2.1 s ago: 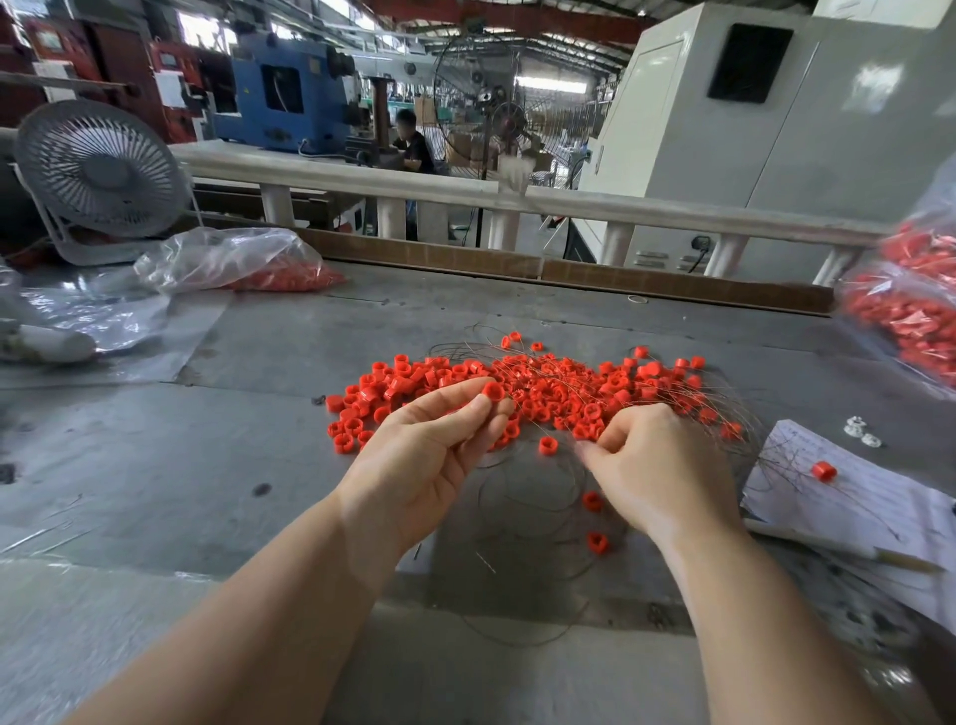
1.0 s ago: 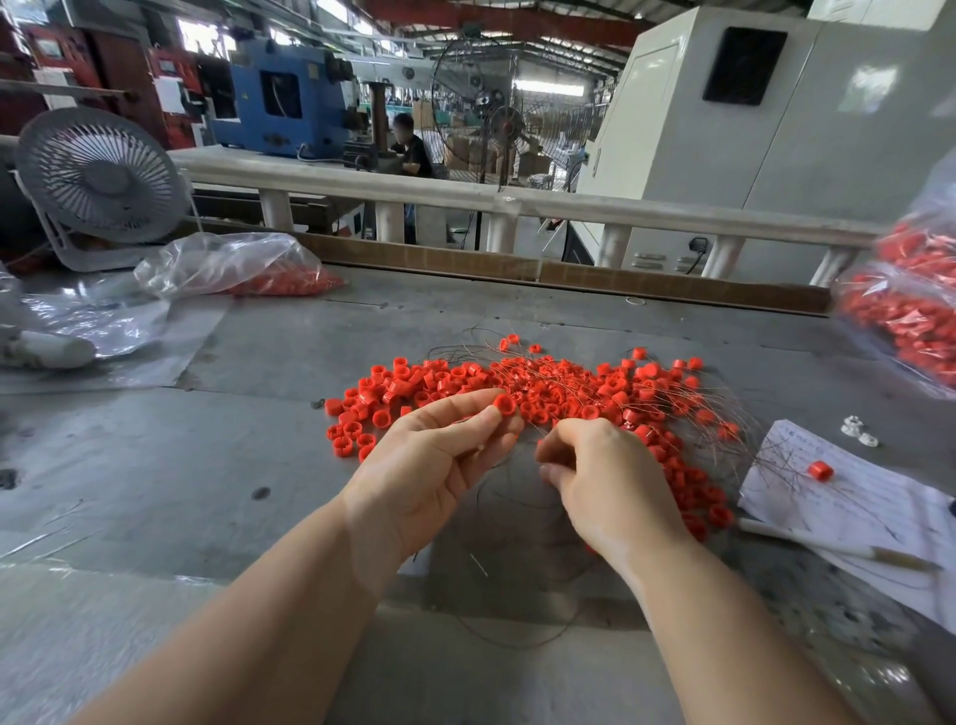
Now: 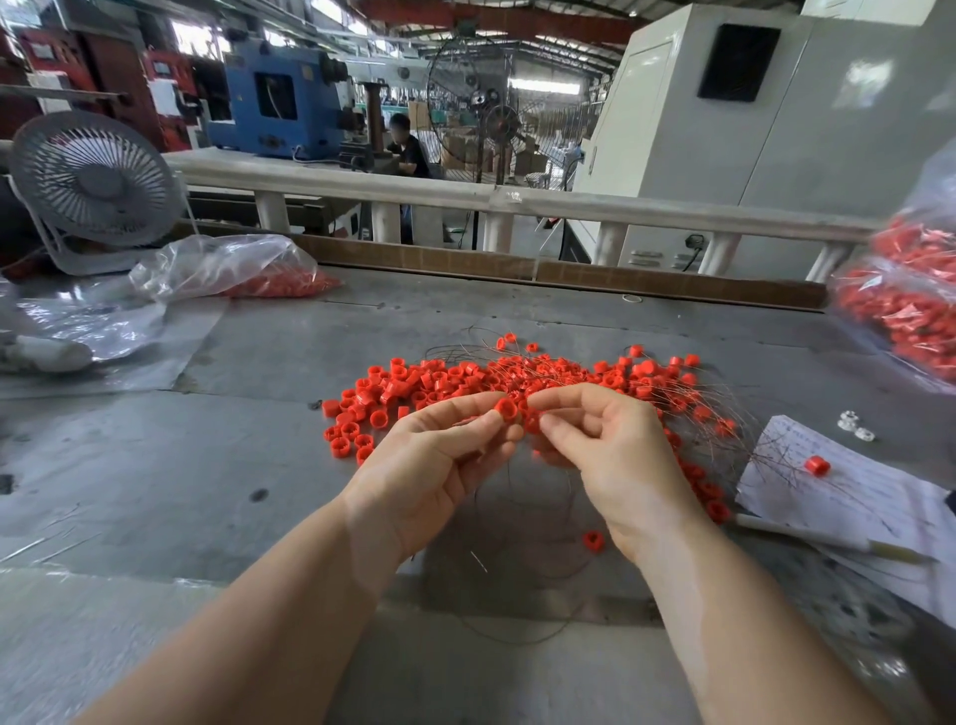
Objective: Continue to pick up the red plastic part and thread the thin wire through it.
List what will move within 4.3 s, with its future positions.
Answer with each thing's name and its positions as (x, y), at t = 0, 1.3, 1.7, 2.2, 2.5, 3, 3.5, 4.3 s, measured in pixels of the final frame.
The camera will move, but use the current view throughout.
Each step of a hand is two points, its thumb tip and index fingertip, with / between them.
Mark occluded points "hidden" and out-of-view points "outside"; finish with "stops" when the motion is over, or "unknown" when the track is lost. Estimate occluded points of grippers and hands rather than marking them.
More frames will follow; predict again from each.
red plastic insert with thin wire: (532, 420) (542, 388) (528, 394) (518, 399) stops
right hand: (540, 420)/(525, 408) (542, 395)/(534, 377) (524, 394)/(523, 384) (519, 407)/(515, 399) (517, 408)/(513, 403) (518, 405)/(510, 399) (524, 400)/(517, 400) (527, 395)/(517, 392)

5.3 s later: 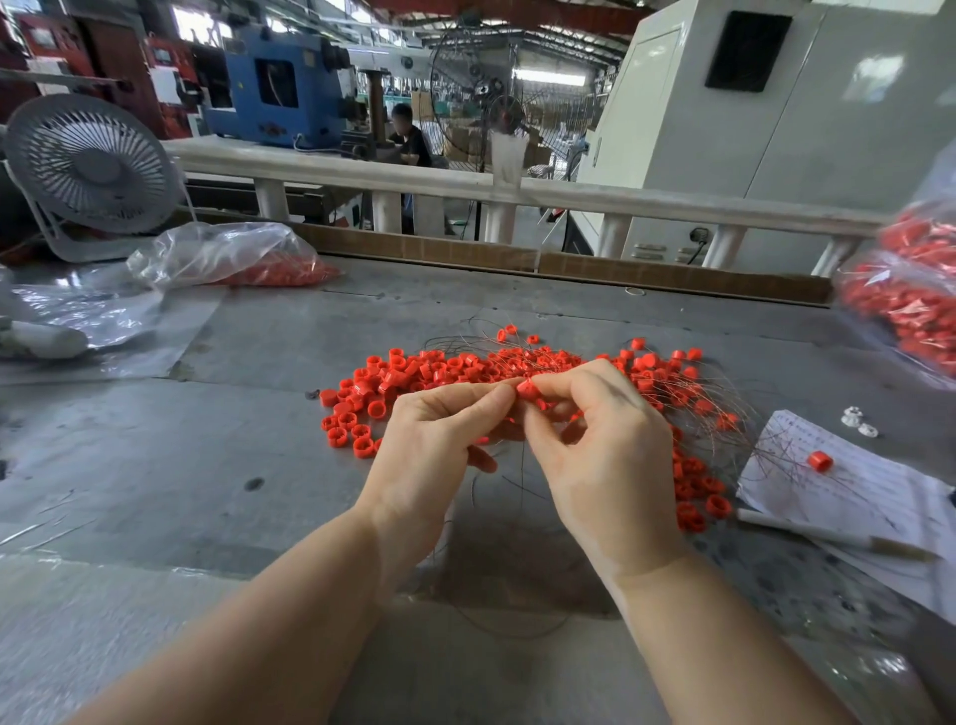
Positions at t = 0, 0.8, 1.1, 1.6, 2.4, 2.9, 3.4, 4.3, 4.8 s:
left hand: (508, 389)/(537, 389) (519, 385)/(534, 407) (515, 399)/(527, 406) (513, 394)/(534, 382) (519, 389)/(536, 386) (511, 394)/(534, 383) (527, 396)/(536, 372) (539, 402)/(553, 375) (547, 418)/(551, 372)
right hand: (529, 397)/(531, 388) (522, 398)/(534, 407) (524, 398)/(524, 404) (536, 387)/(532, 369) (529, 384)/(523, 369) (509, 384)/(512, 398) (517, 383)/(514, 386) (530, 377)/(522, 395) (532, 382)/(535, 411)

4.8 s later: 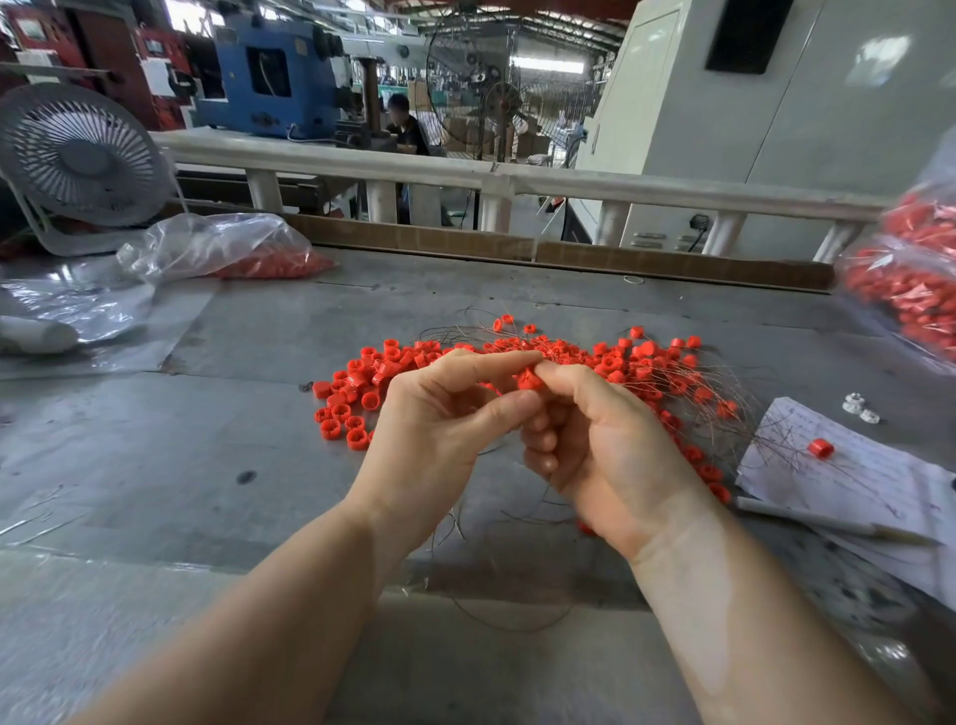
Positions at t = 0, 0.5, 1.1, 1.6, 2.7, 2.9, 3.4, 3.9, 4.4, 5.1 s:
red plastic cap: (529, 381) (535, 386) (510, 372) (496, 363) (503, 361) (497, 365) (501, 367) (504, 369) (508, 371) (530, 378)
red plastic insert with thin wire: (532, 383) (538, 387) (515, 374) (502, 365) (507, 363) (503, 366) (506, 368) (509, 370) (512, 372) (530, 380)
left hand: (539, 405)/(544, 359) (541, 414)/(548, 364) (538, 391)/(537, 367) (509, 374)/(517, 353) (505, 363)/(537, 372) (498, 363)/(535, 369) (521, 384)/(531, 400) (523, 381)/(537, 399) (522, 383)/(541, 366) (526, 389)/(545, 358)
right hand: (524, 369)/(526, 398) (529, 366)/(541, 400) (520, 379)/(508, 389) (517, 374)/(508, 370) (543, 349)/(500, 358) (536, 356)/(498, 350) (510, 388)/(492, 364) (516, 381)/(498, 361) (531, 368)/(516, 357) (539, 372)/(517, 359)

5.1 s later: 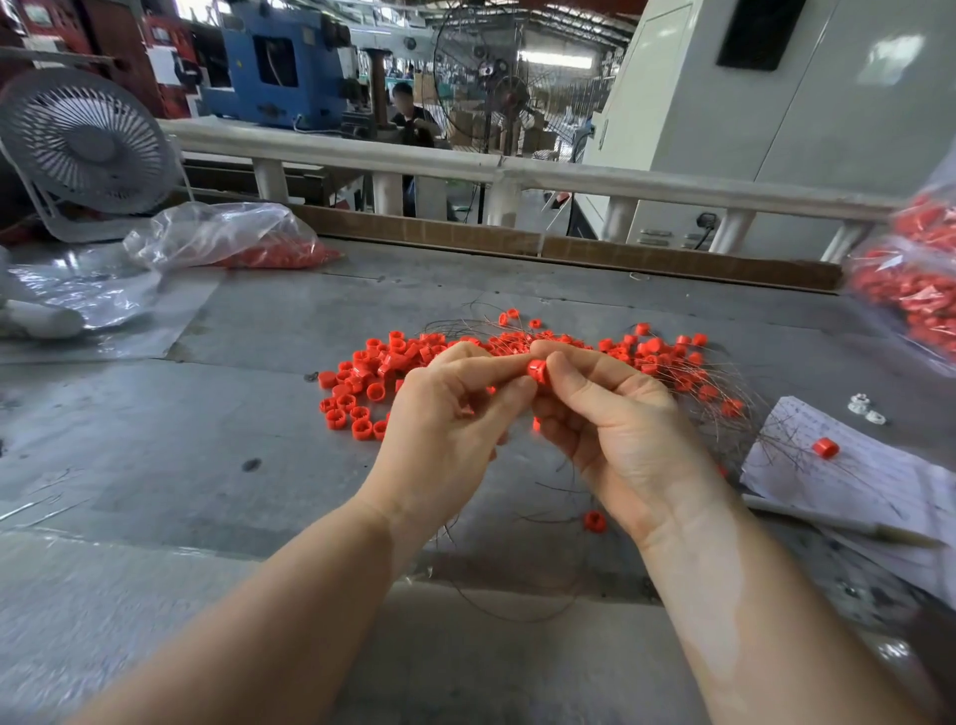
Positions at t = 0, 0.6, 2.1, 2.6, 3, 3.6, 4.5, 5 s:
red plastic cap: (538, 371) (541, 370) (532, 371) (526, 367) (524, 371) (520, 372) stops
red plastic insert with thin wire: (538, 372) (541, 373) (534, 372) (527, 368) (526, 371) (521, 372) stops
left hand: (533, 381)/(554, 351) (553, 386)/(554, 354) (542, 381)/(540, 359) (544, 367)/(546, 356) (530, 373)/(540, 371) (528, 375)/(526, 384) (529, 375)/(531, 355) (523, 379)/(526, 373)
right hand: (547, 364)/(526, 352) (554, 360)/(531, 366) (546, 360)/(530, 354) (538, 365)/(520, 350) (534, 370)/(526, 364) (530, 372)/(525, 375) (533, 365)/(504, 343) (520, 385)/(495, 357)

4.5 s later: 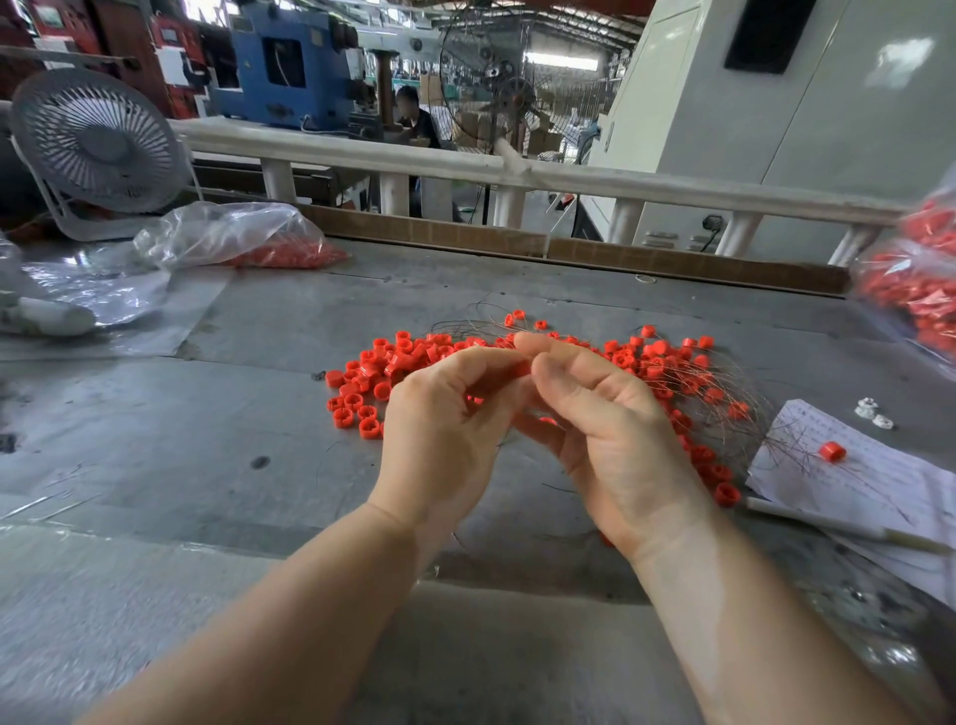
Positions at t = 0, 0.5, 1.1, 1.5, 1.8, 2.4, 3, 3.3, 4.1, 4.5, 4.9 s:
red plastic cap: (524, 369) (525, 368) (525, 367) (524, 373) (517, 353) (535, 361) (542, 368) (547, 353) (529, 374) (522, 383) (520, 383)
red plastic insert with thin wire: (524, 369) (525, 368) (525, 367) (524, 373) (517, 355) (531, 364) (539, 369) (541, 354) (528, 374) (522, 383) (520, 383)
left hand: (536, 376)/(538, 357) (530, 380)/(533, 374) (542, 369)/(555, 361) (539, 376)/(544, 377) (515, 333)/(563, 374) (504, 330)/(563, 386) (545, 384)/(556, 371) (538, 380)/(559, 345) (534, 386)/(557, 390) (539, 390)/(553, 388) (529, 393)/(547, 383)
right hand: (541, 366)/(511, 344) (528, 387)/(503, 359) (545, 372)/(516, 341) (536, 376)/(513, 350) (544, 365)/(514, 335) (544, 376)/(519, 354) (539, 367)/(541, 372) (537, 361)/(541, 340) (519, 397)/(515, 347) (498, 396)/(494, 342) (500, 396)/(502, 350)

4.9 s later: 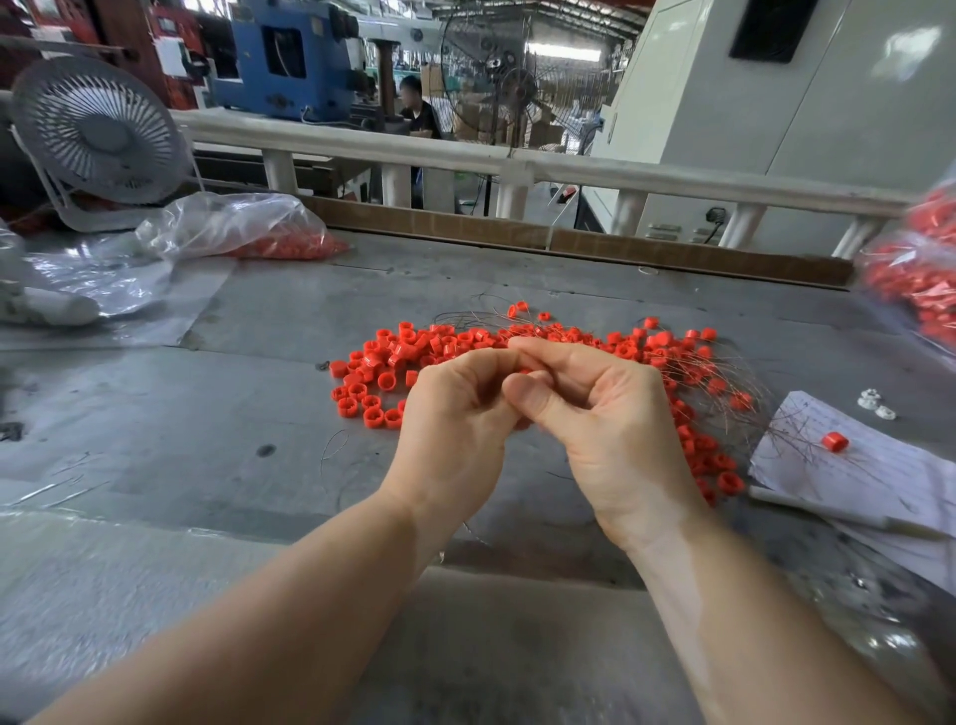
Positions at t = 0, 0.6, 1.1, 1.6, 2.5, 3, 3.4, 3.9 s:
red plastic cap: (524, 372) (524, 346) (542, 343) (553, 350) (537, 358) (535, 385) (523, 403) (543, 406)
red plastic insert with thin wire: (524, 372) (524, 346) (544, 344) (555, 354) (541, 361) (539, 388) (526, 404) (543, 406)
left hand: (533, 382)/(551, 373) (519, 337)/(558, 330) (534, 358)/(564, 332) (547, 373)/(569, 337) (541, 369)/(552, 358) (537, 391)/(538, 384) (523, 402)/(524, 393) (521, 414)/(523, 395)
right hand: (505, 385)/(507, 339) (517, 372)/(513, 334) (549, 351)/(551, 331) (555, 350)/(555, 340) (539, 362)/(541, 351) (540, 392)/(536, 386) (556, 411)/(534, 404) (574, 386)/(560, 388)

